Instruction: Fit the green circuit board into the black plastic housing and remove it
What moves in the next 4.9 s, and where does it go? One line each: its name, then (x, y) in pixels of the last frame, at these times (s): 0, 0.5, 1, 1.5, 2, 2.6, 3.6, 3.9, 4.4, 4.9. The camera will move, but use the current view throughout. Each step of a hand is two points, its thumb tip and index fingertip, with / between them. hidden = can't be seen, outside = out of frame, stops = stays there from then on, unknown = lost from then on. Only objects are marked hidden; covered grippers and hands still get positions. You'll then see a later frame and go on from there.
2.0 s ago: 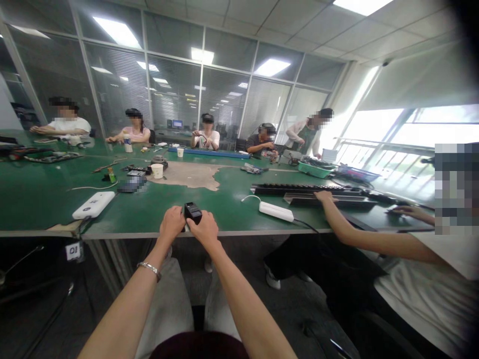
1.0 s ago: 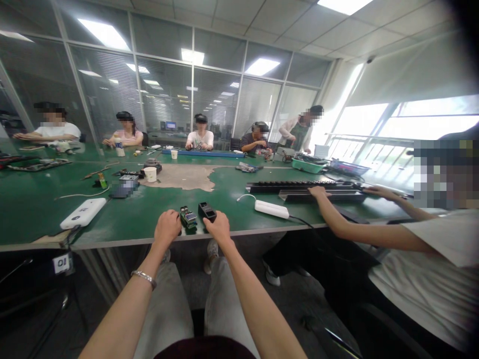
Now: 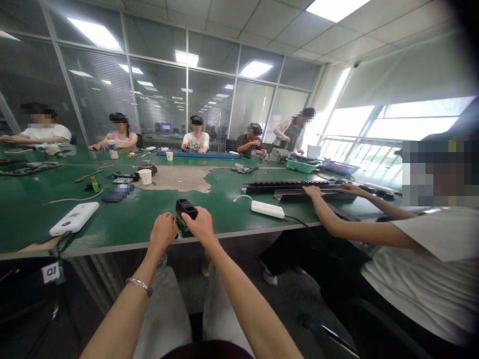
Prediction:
black plastic housing: (186, 209) (184, 218) (184, 214) (206, 212) (206, 214) (188, 210) (184, 218) (185, 216) (186, 214) (201, 201)
left hand: (175, 220)/(175, 221) (172, 220)/(174, 217) (174, 220)/(176, 219) (176, 220)/(178, 217) (177, 220)/(178, 219) (177, 220)/(178, 219) (172, 221)/(175, 218) (173, 220)/(176, 215) (177, 220)/(178, 214) (175, 224)/(177, 205)
right hand: (185, 214)/(192, 213) (183, 225)/(191, 221) (183, 220)/(191, 216) (205, 216)/(211, 214) (205, 220)/(213, 215) (187, 213)/(194, 214) (183, 224)/(192, 221) (182, 224)/(192, 219) (185, 220)/(191, 217) (202, 206)/(206, 203)

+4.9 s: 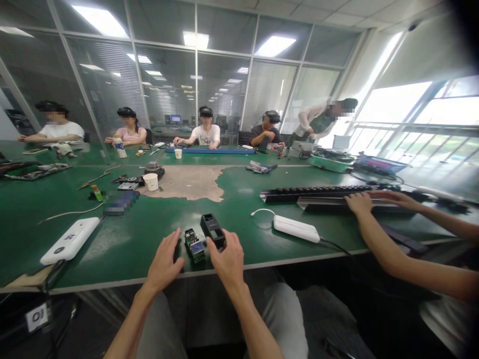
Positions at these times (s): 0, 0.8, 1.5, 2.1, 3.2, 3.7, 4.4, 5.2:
black plastic housing: (213, 230) (217, 231) (195, 232) (195, 239) (221, 234) (204, 227) (195, 238) (204, 228)
left hand: (180, 255)/(182, 230) (199, 259)/(186, 224) (194, 252)/(180, 222) (195, 256)/(182, 223) (200, 253)/(185, 221) (198, 253)/(182, 222) (194, 255)/(182, 223) (198, 258)/(182, 224)
right hand: (213, 239)/(218, 231) (217, 239)/(220, 232) (195, 243)/(200, 236) (195, 251)/(200, 241) (221, 245)/(230, 231) (204, 234)/(207, 227) (194, 249)/(202, 235) (205, 238)/(212, 226)

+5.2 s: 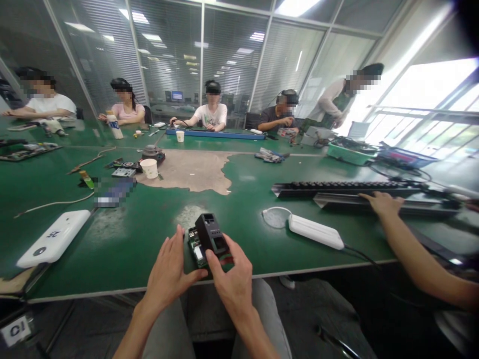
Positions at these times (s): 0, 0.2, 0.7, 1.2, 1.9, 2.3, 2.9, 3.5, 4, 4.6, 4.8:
black plastic housing: (212, 237) (227, 237) (231, 243) (215, 233) (200, 246) (201, 246) (231, 233) (230, 237) (208, 239) (201, 247) (201, 249)
left hand: (204, 270)/(184, 228) (204, 269)/(184, 227) (205, 268)/(186, 228) (204, 266)/(186, 228) (199, 266)/(183, 229) (196, 265)/(186, 228) (206, 266)/(189, 227) (206, 267)/(191, 229) (203, 266)/(185, 229) (194, 266)/(184, 230) (195, 266)/(184, 230)
right hand: (214, 252)/(222, 235) (226, 249)/(235, 234) (231, 257)/(241, 238) (220, 250)/(229, 232) (201, 263)/(208, 241) (199, 263)/(209, 242) (232, 244)/(238, 231) (230, 250)/(238, 234) (208, 252)/(213, 236) (200, 265)/(207, 247) (199, 267)/(209, 246)

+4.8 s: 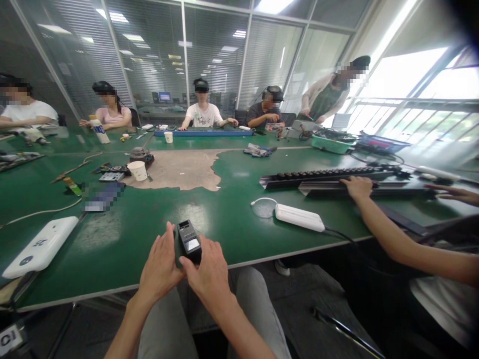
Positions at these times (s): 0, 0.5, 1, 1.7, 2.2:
black plastic housing: (189, 241) (194, 226) (218, 232) (206, 204) (186, 202)
green circuit board: (187, 247) (187, 247) (189, 242) (187, 212) hidden
left hand: (185, 258)/(172, 225) (193, 262)/(173, 226) (193, 260)/(172, 217) (189, 226)/(174, 191) (174, 198)/(177, 193)
right hand: (187, 258)/(197, 238) (196, 241)/(202, 226) (219, 244)/(228, 226) (207, 212)/(210, 202) (186, 210)/(192, 201)

